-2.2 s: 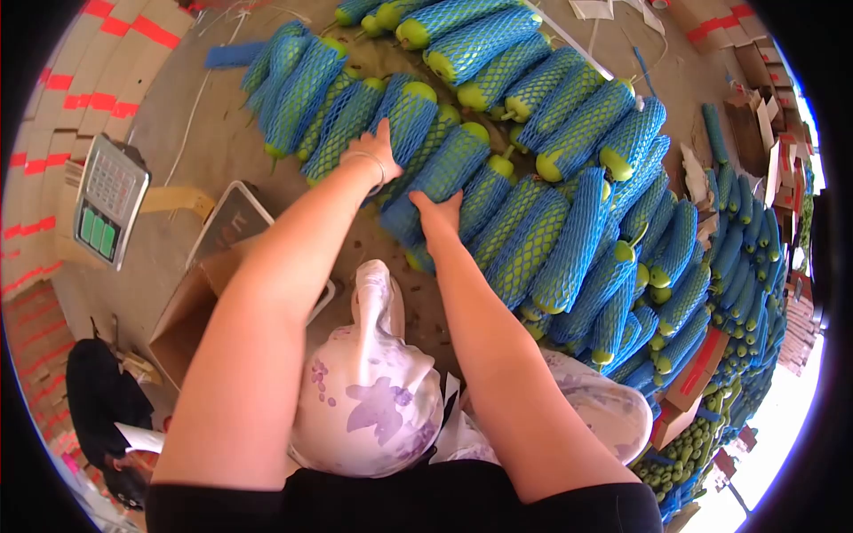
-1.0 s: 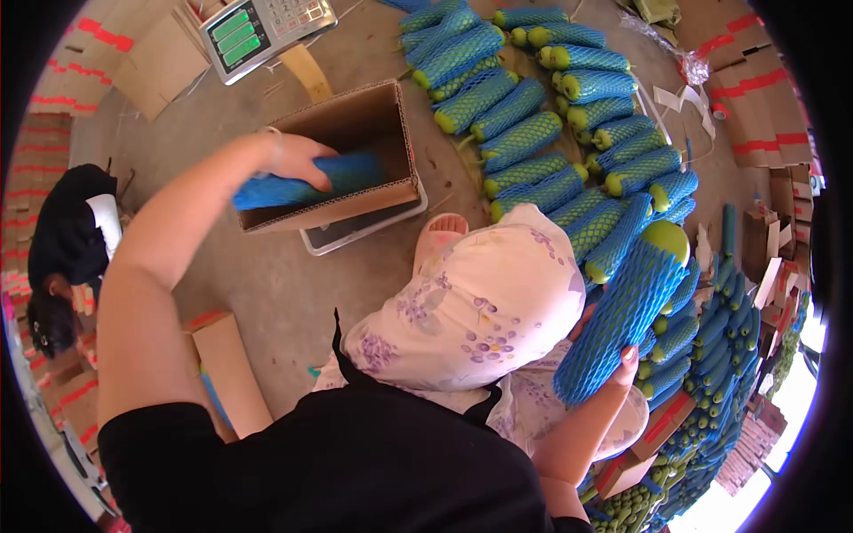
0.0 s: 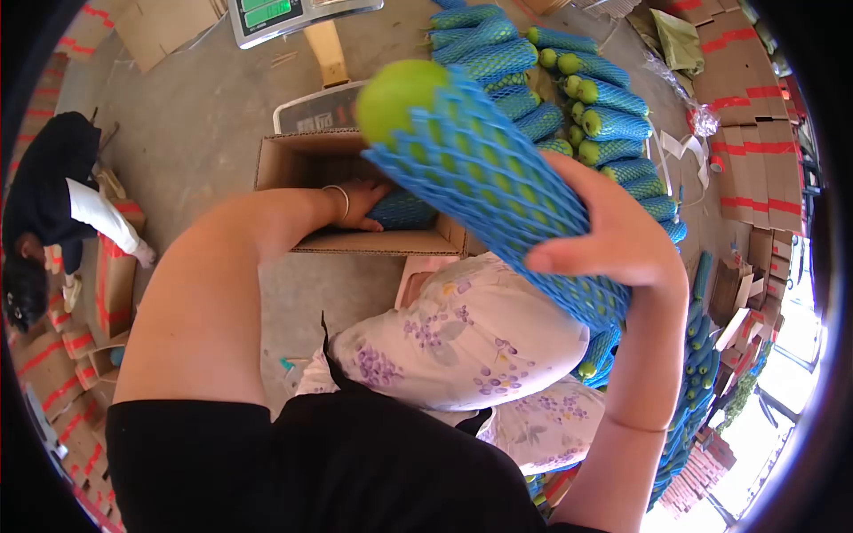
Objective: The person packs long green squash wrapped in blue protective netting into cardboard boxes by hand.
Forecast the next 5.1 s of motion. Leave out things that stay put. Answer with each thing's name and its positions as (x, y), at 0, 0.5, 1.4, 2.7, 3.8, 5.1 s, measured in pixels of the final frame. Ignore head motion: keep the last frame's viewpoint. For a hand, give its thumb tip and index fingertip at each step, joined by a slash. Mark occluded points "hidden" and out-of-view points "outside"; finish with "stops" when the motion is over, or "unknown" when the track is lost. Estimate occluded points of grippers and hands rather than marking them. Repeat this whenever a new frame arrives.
green squash in blue netting: (380, 209) (345, 214) stops
green squash in blue netting: (493, 193) (382, 172) (407, 186) hidden hidden hidden
green squash in blue netting: (537, 124) (537, 124) (537, 124) (537, 124) (560, 135) (526, 107)
open cardboard box: (360, 193) (342, 189) (391, 195) (396, 177) (367, 180) (367, 180)
left hand: (376, 230)/(391, 188) (341, 260)/(355, 236) (407, 211)/(436, 165) (426, 197)/(427, 181) (505, 193)/(524, 147) (530, 231)/(497, 93)
right hand: (532, 263)/(518, 165) (369, 200)/(337, 151) (466, 207)/(475, 218) (520, 159)/(527, 154) (671, 151)/(661, 138) (536, 214)/(552, 125)

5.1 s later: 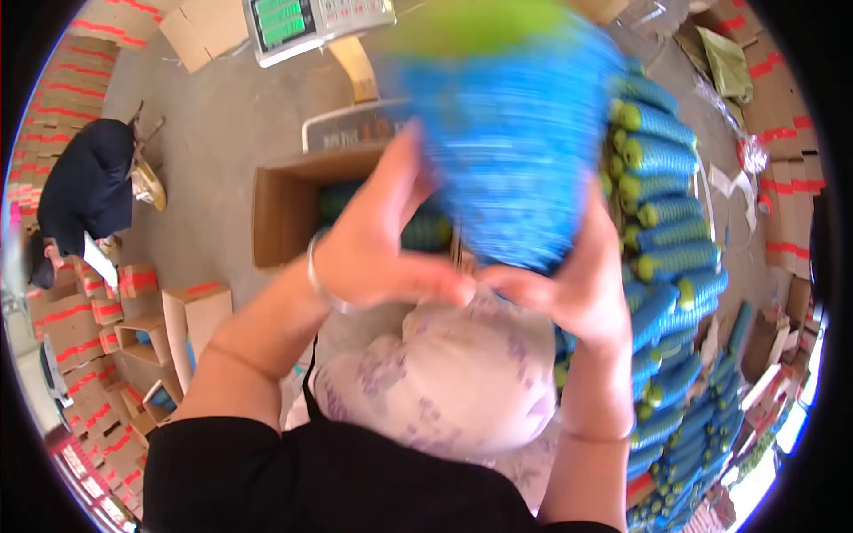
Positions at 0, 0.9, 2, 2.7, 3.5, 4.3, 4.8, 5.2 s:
green squash in blue netting: (504, 133) (390, 234) (380, 246) stops
green squash in blue netting: hidden hidden (605, 317) (634, 286) (397, 220) (622, 442) (472, 454) (459, 456)
green squash in blue netting: hidden hidden hidden hidden hidden (636, 401) (651, 435) (347, 247)
open cardboard box: (349, 207) (358, 218) (369, 219) stops
left hand: (464, 305)/(461, 116) (385, 257)/(401, 214) (354, 286)/(359, 244) (432, 325)/(464, 264) (334, 249)/(372, 187) (466, 516)/(527, 380) (434, 492)/(495, 471) (376, 461)/(408, 444)
right hand: (503, 274)/(545, 155) (454, 248)/(463, 228) (572, 342)/(568, 321) (685, 342)/(703, 307) (656, 398)/(667, 385) (613, 418)/(637, 414) (622, 520)/(656, 461) (399, 280)/(390, 217)

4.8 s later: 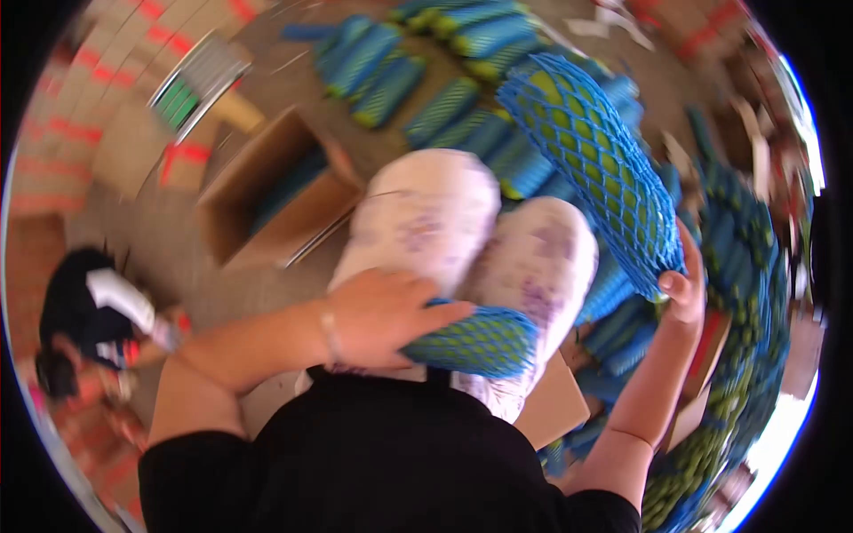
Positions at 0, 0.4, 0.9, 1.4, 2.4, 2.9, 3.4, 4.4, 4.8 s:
green squash in blue netting: (460, 340) (431, 334) (440, 334) (440, 334) (440, 334) (440, 334) (419, 343) (446, 336) (446, 336)
green squash in blue netting: (593, 173) (209, 183) (217, 181) (253, 186) (188, 311) (208, 315) hidden hidden hidden
open cardboard box: (277, 189) (277, 189) (277, 189) (267, 191) (213, 298) (224, 309) (201, 239) hidden hidden
open cardboard box: (549, 402) (549, 402) (549, 402) (549, 402) (549, 402) (549, 402) (549, 402) (542, 393) (605, 399)
left hand: (404, 366)/(451, 306) (301, 321)/(309, 275) (268, 180)/(260, 158) (314, 176)/(305, 163) (210, 341)/(207, 347) (241, 329)/(235, 325) (209, 228)/(213, 227) (419, 130)/(441, 116) (465, 194)/(497, 179)
right hand: (659, 280)/(646, 210) (270, 174)/(258, 150) (325, 139)/(348, 128) (335, 159)/(349, 159) (347, 133)/(360, 128) (482, 189)/(477, 167) (471, 337)/(483, 297) (534, 374)/(538, 362) (622, 424)/(629, 421)

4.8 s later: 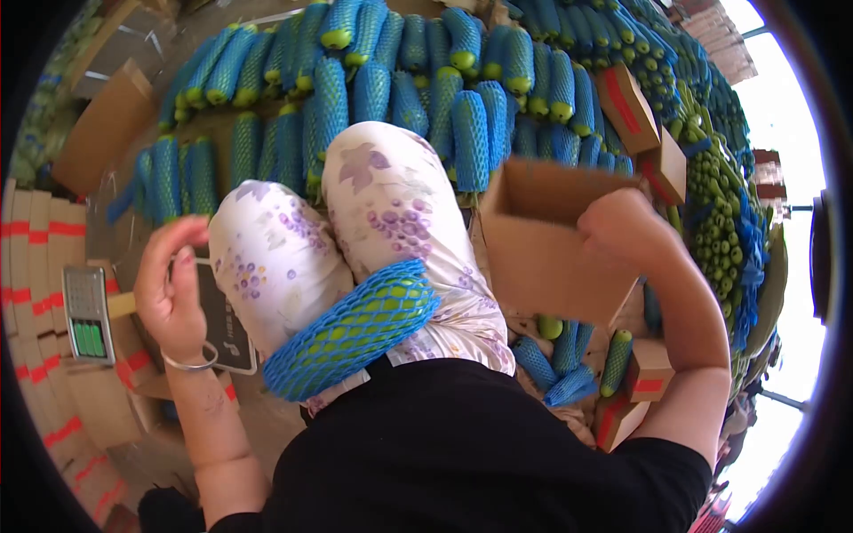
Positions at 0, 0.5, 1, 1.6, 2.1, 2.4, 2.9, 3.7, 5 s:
green squash in blue netting: (352, 330) (352, 330) (268, 306) (164, 373) (236, 330) (232, 327) (219, 330) (196, 336) (196, 336)
green squash in blue netting: (329, 104) (329, 104) (329, 104) (329, 104) (328, 112) (313, 113) (176, 345) (199, 329) hidden
open cardboard box: (560, 240) (114, 193) (182, 344) (169, 342) (213, 349) (215, 347) (189, 347) (179, 338) (203, 342)
left hand: (186, 252)/(191, 219) (126, 240)/(114, 225) (208, 383)/(202, 374) (151, 379)/(153, 351) (244, 344)/(222, 315) (241, 339)/(221, 309) (223, 382)/(209, 364) (207, 371)/(204, 357) (201, 349)/(196, 348)
right hand: (592, 247)/(597, 238) (288, 290)/(230, 271) (285, 334)/(258, 288) (180, 120)/(191, 116) (306, 134)/(346, 93) (296, 130)/(316, 110) (169, 340)/(155, 332) (192, 312)/(178, 311) (352, 131)/(378, 121)

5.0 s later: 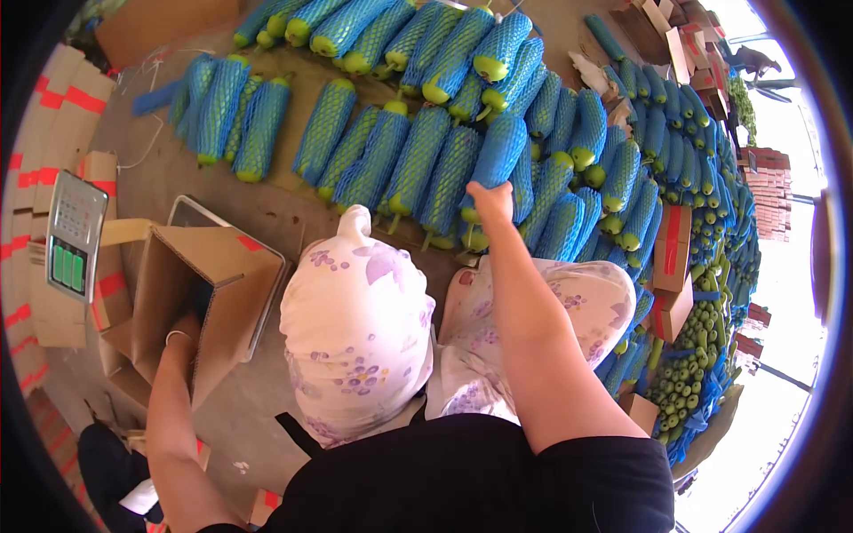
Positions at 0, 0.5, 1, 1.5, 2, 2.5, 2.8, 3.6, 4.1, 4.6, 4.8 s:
green squash in blue netting: (496, 160) (170, 338) (234, 342) (236, 330) stops
green squash in blue netting: (416, 163) hidden hidden hidden (430, 157) (431, 152) (450, 148) (213, 350) (178, 369) (194, 328) (191, 343)
open cardboard box: (203, 309) (191, 331) (222, 335) (217, 327) (215, 319) (202, 329) (202, 329) (202, 336) (186, 357) (186, 357) (205, 332)
left hand: (201, 321)/(194, 315) (233, 390)/(220, 373) (246, 391)/(240, 386) (244, 390)/(235, 381) (235, 400)/(224, 382) (252, 420)/(239, 405) (236, 411)/(216, 398) (241, 385)/(237, 377) (219, 393)/(206, 380) (208, 365)/(180, 318) (198, 377)/(174, 323)
right hand: (472, 184)/(495, 182) (291, 387)/(219, 255) (252, 319)/(227, 320) (146, 295)/(143, 277) (414, 192)/(452, 186) (401, 184)/(450, 167) (473, 150)/(473, 157) (225, 419)/(215, 354) (274, 413)/(249, 393) (249, 380)/(226, 366) (256, 341)/(254, 335)

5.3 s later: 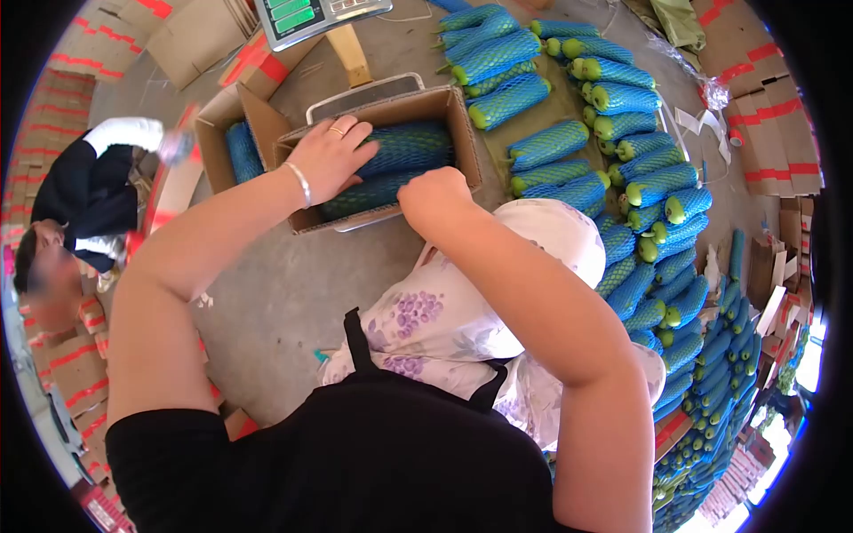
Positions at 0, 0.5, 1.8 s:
left hand: (359, 173)/(380, 134) (329, 164)/(326, 159) (298, 190)/(297, 199)
right hand: (420, 209)/(415, 205) (418, 204)/(417, 206) (322, 166)/(326, 163)

